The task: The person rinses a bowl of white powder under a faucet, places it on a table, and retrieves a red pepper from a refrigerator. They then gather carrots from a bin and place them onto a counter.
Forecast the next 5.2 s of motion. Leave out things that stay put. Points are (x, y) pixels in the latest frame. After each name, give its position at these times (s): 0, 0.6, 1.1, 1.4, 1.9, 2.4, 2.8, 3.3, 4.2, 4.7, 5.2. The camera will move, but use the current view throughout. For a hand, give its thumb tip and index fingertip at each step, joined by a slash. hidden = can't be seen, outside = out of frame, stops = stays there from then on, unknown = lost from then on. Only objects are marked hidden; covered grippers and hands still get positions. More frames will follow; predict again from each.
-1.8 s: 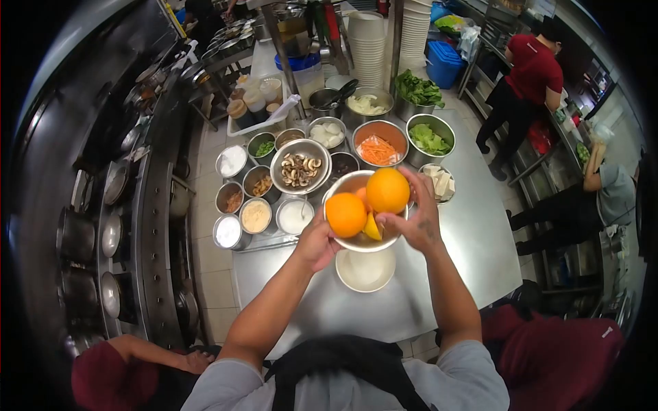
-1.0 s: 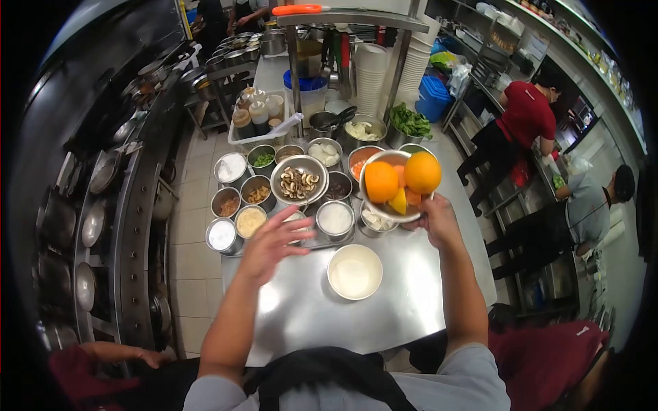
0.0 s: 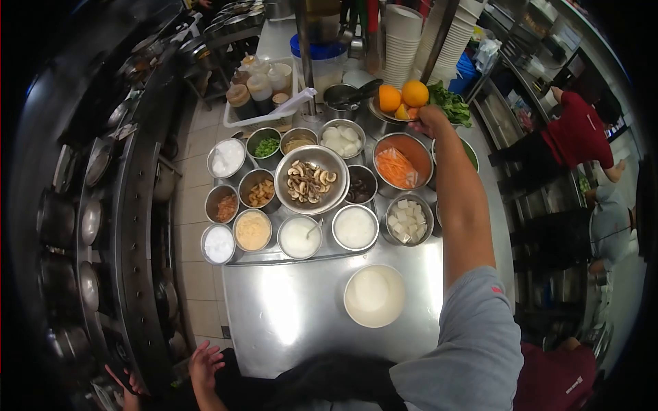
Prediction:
left hand: (203, 348)/(206, 341) (191, 309)/(190, 302) (304, 381)/(309, 378) (398, 390)/(394, 390) (483, 361)/(475, 366) (488, 329)/(485, 316) (495, 308)/(490, 297) (494, 313)/(486, 307) (507, 291)/(499, 291) (535, 218)/(529, 215) (524, 190)/(517, 188)
right hand: (415, 107)/(410, 106) (494, 223)/(494, 213) (411, 382)/(415, 382) (405, 391)/(409, 391) (449, 352)/(451, 350) (473, 330)/(474, 329) (478, 324)/(478, 323) (496, 298)/(497, 299) (496, 255)/(496, 256) (530, 239)/(529, 239) (507, 179)/(504, 179)

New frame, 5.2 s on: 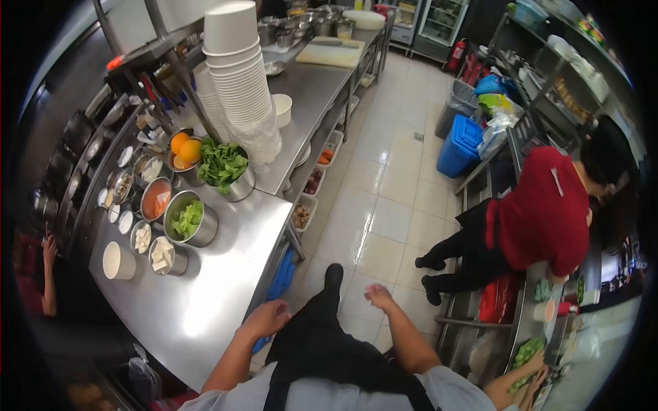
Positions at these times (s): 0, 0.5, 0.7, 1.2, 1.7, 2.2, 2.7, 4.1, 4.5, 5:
glass refrigerator door: (442, 21) (442, 21) (442, 21) (442, 21) (442, 21) (442, 21) (442, 21) outside stops
left hand: (288, 312)/(284, 303) (382, 133)/(382, 134) (382, 111)/(384, 117) (349, 138)/(346, 141) (392, 63)/(392, 65) (395, 60)/(395, 62) (402, 46)/(402, 47) (434, 8)/(433, 9) (438, 4)/(437, 4) (440, 0)/(440, 0)
right hand: (367, 294)/(367, 292) (427, 274)/(425, 279) (427, 253)/(426, 257) (447, 92)/(444, 97) (451, 114)/(450, 116) (449, 71)/(450, 73) (451, 51)/(450, 52) (464, 11)/(465, 13) stops

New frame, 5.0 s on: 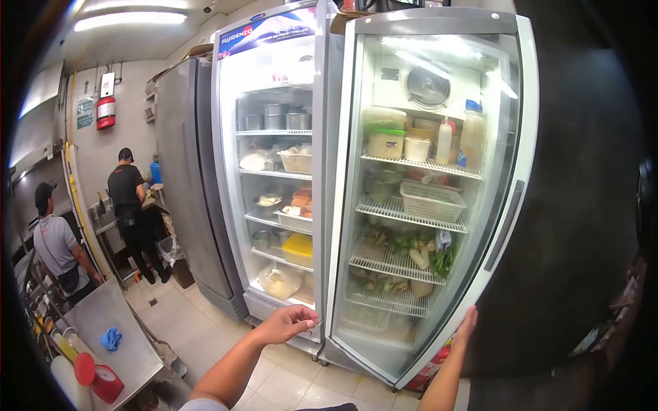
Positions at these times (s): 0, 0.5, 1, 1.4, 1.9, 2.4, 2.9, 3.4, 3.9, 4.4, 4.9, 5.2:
glass refrigerator door: (427, 200) (394, 224) (298, 218) (277, 241) (265, 230) (308, 181) stops
left hand: (311, 321)/(315, 316) (278, 357)/(286, 339) (290, 371)/(238, 332) (266, 352)/(223, 322) (255, 352)/(232, 337) (331, 340)/(331, 336) (331, 339)/(332, 335) (327, 345)/(324, 345) (320, 357)/(317, 358) (378, 303)/(378, 303) (399, 246)/(401, 244) (403, 188)/(401, 184)
right hand: (474, 304)/(468, 303) (390, 380)/(396, 363) (338, 408)/(344, 398) outside (359, 410)/(367, 409) (368, 368)/(372, 368) (387, 357)/(389, 358) (401, 274)/(399, 277) (359, 342)/(360, 346) (372, 396)/(373, 400) outside (389, 396)/(387, 400)

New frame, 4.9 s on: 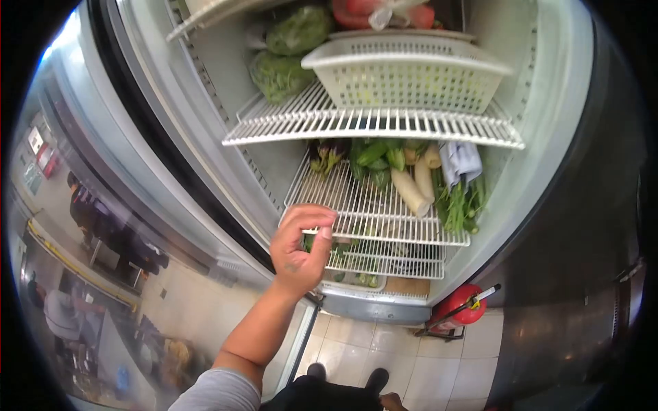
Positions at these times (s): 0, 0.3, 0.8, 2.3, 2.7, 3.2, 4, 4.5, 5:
white plastic basket of green vegetables: (406, 76) (406, 76) (406, 76) (406, 76) (399, 68) (355, 68) (370, 63) stops
clear plastic bag of red peppers: (382, 13) (382, 13) (405, 16) (392, 17) (393, 26) (396, 16) (370, 14) (379, 12) (392, 12)
left hand: (326, 224)/(329, 218) (277, 55)/(273, 46) outside/(372, 1) (355, 28)/(350, 7) (368, 72)/(339, 62) (292, 79)/(275, 72) outside/(375, 2) outside/(382, 3) outside/(376, 6)
right hand: (379, 395)/(381, 400) (394, 387)/(392, 390) (419, 401)/(417, 400) (406, 2)/(419, 4) (414, 2)/(413, 12) outside/(436, 6) (381, 4)/outside (373, 7)/outside (390, 10)/(400, 11)

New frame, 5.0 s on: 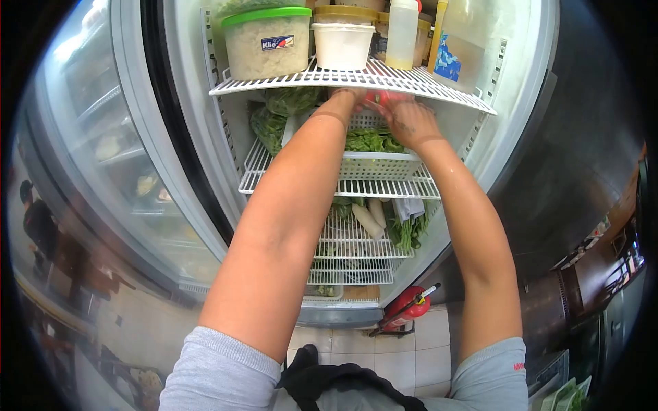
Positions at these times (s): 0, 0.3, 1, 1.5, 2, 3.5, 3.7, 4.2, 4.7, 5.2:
glass refrigerator door: (113, 231) (113, 231) (113, 231) (113, 231) (113, 231) (113, 231) (113, 231) (113, 231) outside outside
red pepper: hidden hidden hidden (373, 99) (372, 96) (300, 327) (300, 373) outside hidden outside
left hand: (367, 76)/(366, 82) (365, 76)/(364, 81) (363, 75)/(364, 80) (364, 77)/(368, 80) (367, 74)/(371, 82) (305, 315)/(295, 288) (286, 361)/(296, 343) outside unknown
right hand: (386, 106)/(389, 102) (390, 100)/(400, 103) (382, 97)/(385, 85) (385, 113)/(399, 97) (392, 96)/(395, 99) (318, 286)/(325, 264) (302, 349)/(300, 335) (336, 394)/(341, 388) outside outside/(323, 408)

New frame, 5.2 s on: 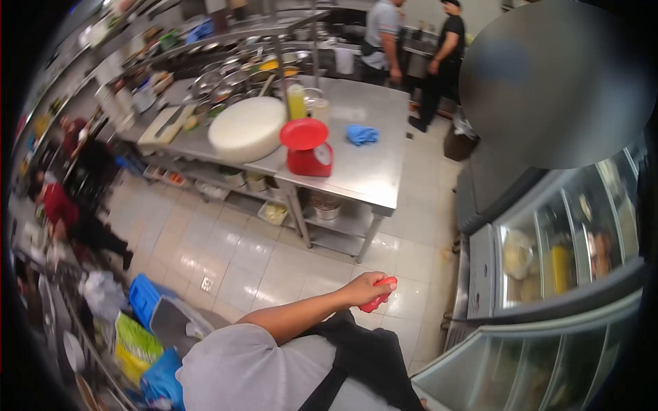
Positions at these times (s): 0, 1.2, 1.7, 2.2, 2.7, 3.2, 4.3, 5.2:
red pepper: (378, 294) (195, 307) (141, 266) (173, 299) (130, 267) (113, 231) (95, 157) (97, 139)
left hand: (394, 282)/(390, 286) (195, 294)/(196, 298) (139, 256)/(141, 258) (170, 288)/(173, 290) (129, 259)/(131, 261) (111, 224)/(112, 227) (94, 154)/(95, 155) (97, 138)/(99, 138)
right hand: (422, 378)/(427, 380) (321, 256)/(324, 262) (276, 251)/(280, 253) (170, 191)/(173, 194) (170, 194)/(174, 195) (155, 187)/(156, 187) (94, 153)/(98, 155) (95, 139)/(99, 138)

